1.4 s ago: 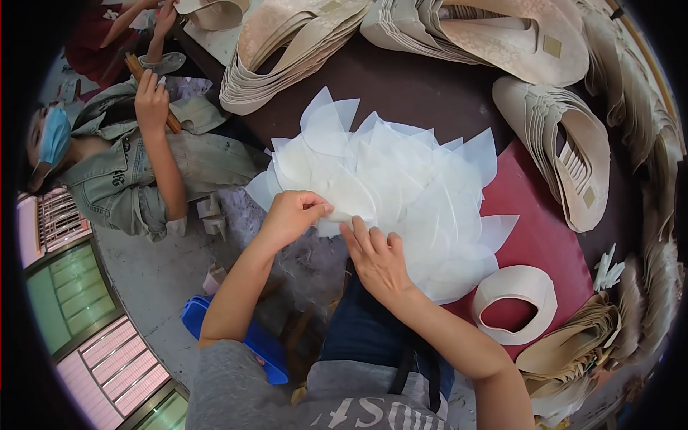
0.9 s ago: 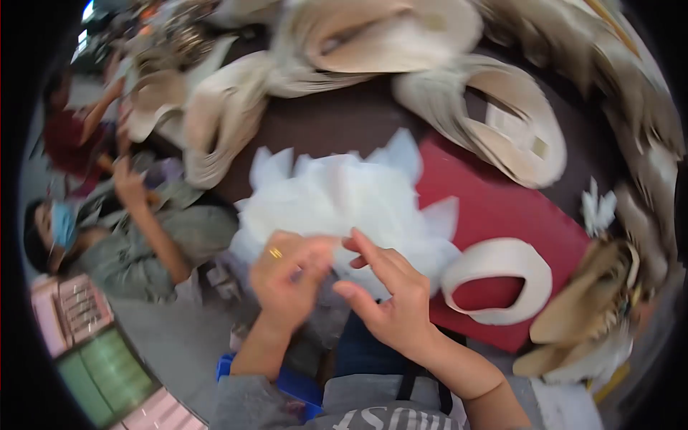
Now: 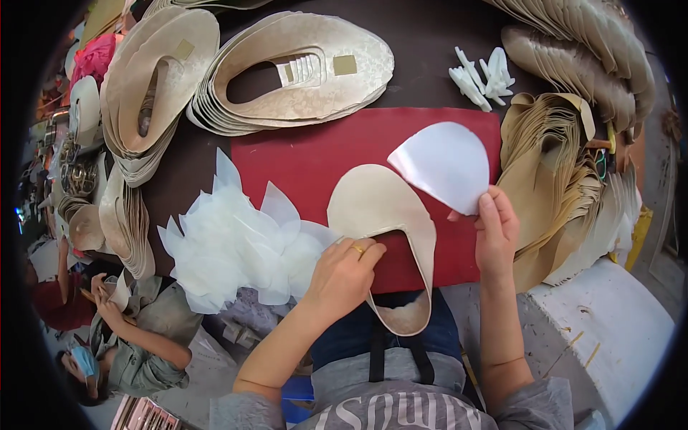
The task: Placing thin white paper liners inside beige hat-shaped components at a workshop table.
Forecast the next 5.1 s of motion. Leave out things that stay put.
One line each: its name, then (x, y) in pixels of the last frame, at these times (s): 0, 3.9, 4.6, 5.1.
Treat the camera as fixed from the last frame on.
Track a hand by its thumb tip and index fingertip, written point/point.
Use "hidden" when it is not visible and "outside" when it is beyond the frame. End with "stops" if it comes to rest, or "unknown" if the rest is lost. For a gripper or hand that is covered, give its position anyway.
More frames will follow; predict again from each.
thin white liner: hidden (236, 254) (194, 247) (203, 250)
left hand: (366, 261)/(382, 244) (227, 245)/(225, 236) (175, 266)/(173, 262) (194, 290)/(183, 288)
right hand: (479, 199)/(463, 191) (270, 262)/(250, 252) (271, 263)/(252, 252) (213, 203)/(218, 220)

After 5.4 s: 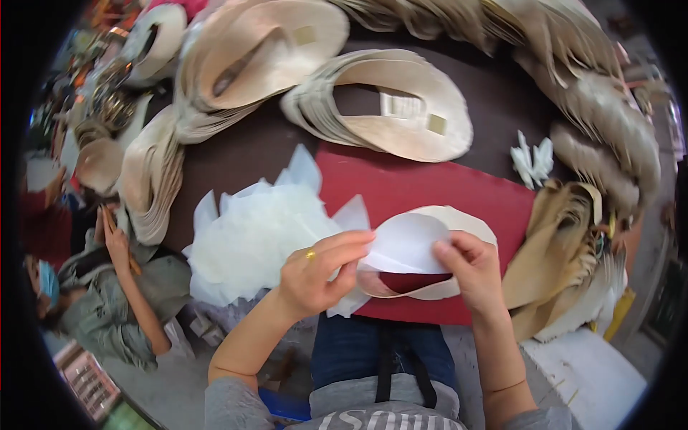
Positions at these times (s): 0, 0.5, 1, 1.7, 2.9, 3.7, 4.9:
beige shoe upper: (441, 253) (438, 288) (424, 296) (427, 294) (123, 171) (146, 38) (146, 38)
thin white liner: (406, 244) (500, 269) (432, 260) (436, 254) hidden hidden hidden
beige shoe upper: (389, 104) (389, 104) (389, 104) (389, 104) (389, 104) (389, 104) (451, 261)
left hand: (351, 264)/(360, 253) (434, 289)/(436, 265) (400, 269)/(395, 268) (407, 264)/(397, 268) (82, 231)/(91, 205) (92, 185)/(100, 167) (330, 276)/(318, 259)
right hand: (428, 254)/(422, 236) (499, 282)/(499, 268) (455, 272)/(459, 265) (457, 265)/(461, 267) (418, 202)/(401, 200) (323, 192)/(320, 190) (448, 235)/(454, 204)

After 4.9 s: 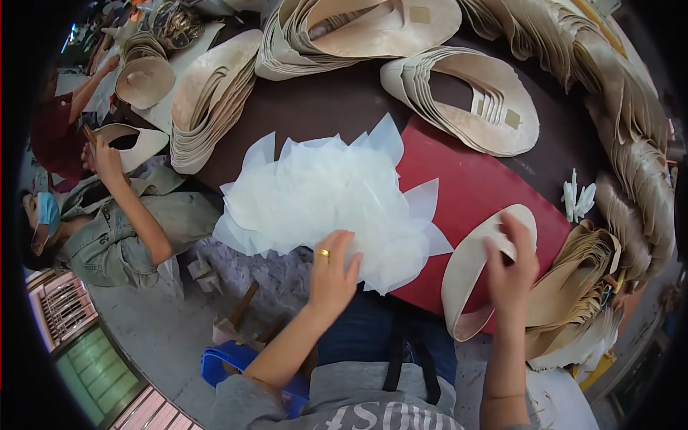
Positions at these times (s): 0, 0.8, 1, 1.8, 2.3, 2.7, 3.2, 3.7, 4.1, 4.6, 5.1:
beige shoe upper: (489, 269) (493, 267) (493, 267) (493, 267) (493, 267) (493, 267) (486, 278) (484, 281) (511, 322) (472, 182) (394, 30)
thin white liner: hidden hidden hidden (319, 241) (556, 245) (496, 247) (486, 241) (485, 240) (512, 290) hidden hidden
left hand: (357, 256)/(351, 234) (260, 202)/(263, 194) (320, 239)/(321, 207) (311, 247)/(294, 206) (350, 227)/(353, 205) (468, 257)/(470, 243) (455, 245)/(446, 255) (456, 244)/(444, 253) (477, 286)/(474, 296) (375, 285)/(402, 258) (358, 73)/(359, 56)
right hand: (491, 243)/(505, 214) (385, 282)/(381, 254) (375, 281)/(373, 252) (344, 229)/(337, 217) (565, 268)/(564, 257) (509, 259)/(508, 248) (507, 252)/(505, 255) (504, 254)/(506, 259) (537, 302)/(533, 291) (559, 210)/(538, 193) (486, 228)/(462, 224)

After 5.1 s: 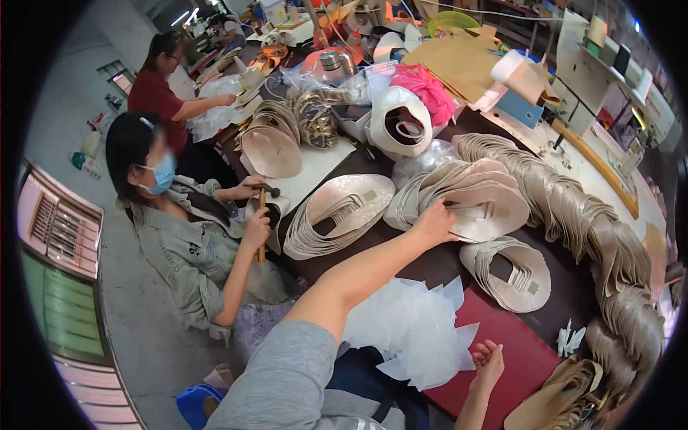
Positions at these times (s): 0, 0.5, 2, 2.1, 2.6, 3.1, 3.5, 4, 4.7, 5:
beige shoe upper: (482, 206) (472, 192) stops
beige shoe upper with white liner attached: hidden (251, 108) (273, 53) (317, 62) (476, 281) (484, 176) (449, 110) (449, 110) hidden hidden
beige shoe upper: (513, 274) (513, 274) (513, 274) (513, 274) (513, 274) (513, 274) (513, 274) (514, 254) (474, 384) (474, 384)
left hand: (451, 231)/(455, 220) (254, 113)/(251, 108) (348, 84)/(354, 79) (334, 88)/(340, 81) (384, 309)/(399, 315) (431, 262)/(448, 256) (439, 160)/(444, 139) (447, 324)/(462, 312) (390, 349)/(394, 340) (362, 336)/(364, 327)
right hand: (501, 346)/(486, 342) (439, 331)/(434, 336) (389, 321)/(386, 326) (390, 309)/(389, 312) (477, 312)/(484, 291) (540, 244)/(536, 223) (501, 286)/(507, 276) (513, 283)/(515, 273) (453, 343)/(455, 333) (397, 333)/(395, 323)

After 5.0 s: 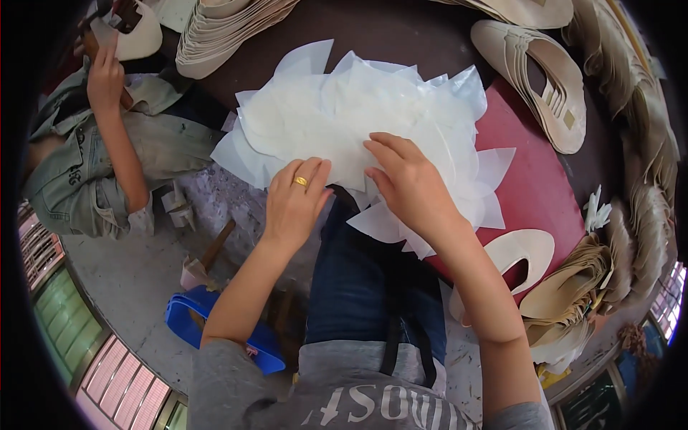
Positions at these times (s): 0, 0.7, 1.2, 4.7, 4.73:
thin white liner: hidden (196, 109) (611, 291) hidden hidden
left hand: (317, 184)/(319, 169) (166, 146)/(171, 137) (526, 254)/(550, 248) (372, 184)/(383, 156) (376, 178)/(387, 150)
right hand: (378, 173)/(372, 154) (357, 209)/(351, 181) (590, 292)/(590, 287) (467, 193)/(467, 166) (443, 187)/(443, 161)

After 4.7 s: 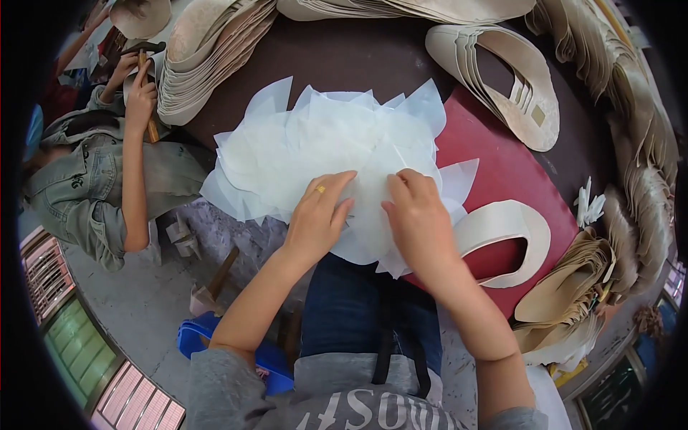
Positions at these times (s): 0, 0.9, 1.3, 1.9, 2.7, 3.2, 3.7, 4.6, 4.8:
beige shoe upper: (503, 243) (503, 243) (478, 272) (470, 278) (466, 277) (477, 286) (549, 199) outside outside
thin white liner: hidden (524, 309) (522, 290) (493, 255) (469, 241) (476, 257) hidden hidden hidden
beige shoe upper: (503, 84) (503, 84) (503, 84) (503, 84) (503, 84) (503, 84) (503, 84) (609, 145) (517, 243)
left hand: (344, 207)/(351, 180) (381, 202)/(408, 180) (447, 301)/(465, 291) (477, 254)/(469, 254) (438, 247)/(424, 260) (439, 248)/(426, 249) (441, 244)/(456, 221) outside (358, 55)/(361, 20)
right hand: (406, 212)/(404, 188) (539, 296)/(539, 288) (545, 274)/(544, 268) (492, 269)/(494, 263) (487, 252)/(487, 264) (509, 258)/(512, 269) (588, 235)/(578, 219) (651, 164)/(648, 157) (562, 194)/(563, 181)

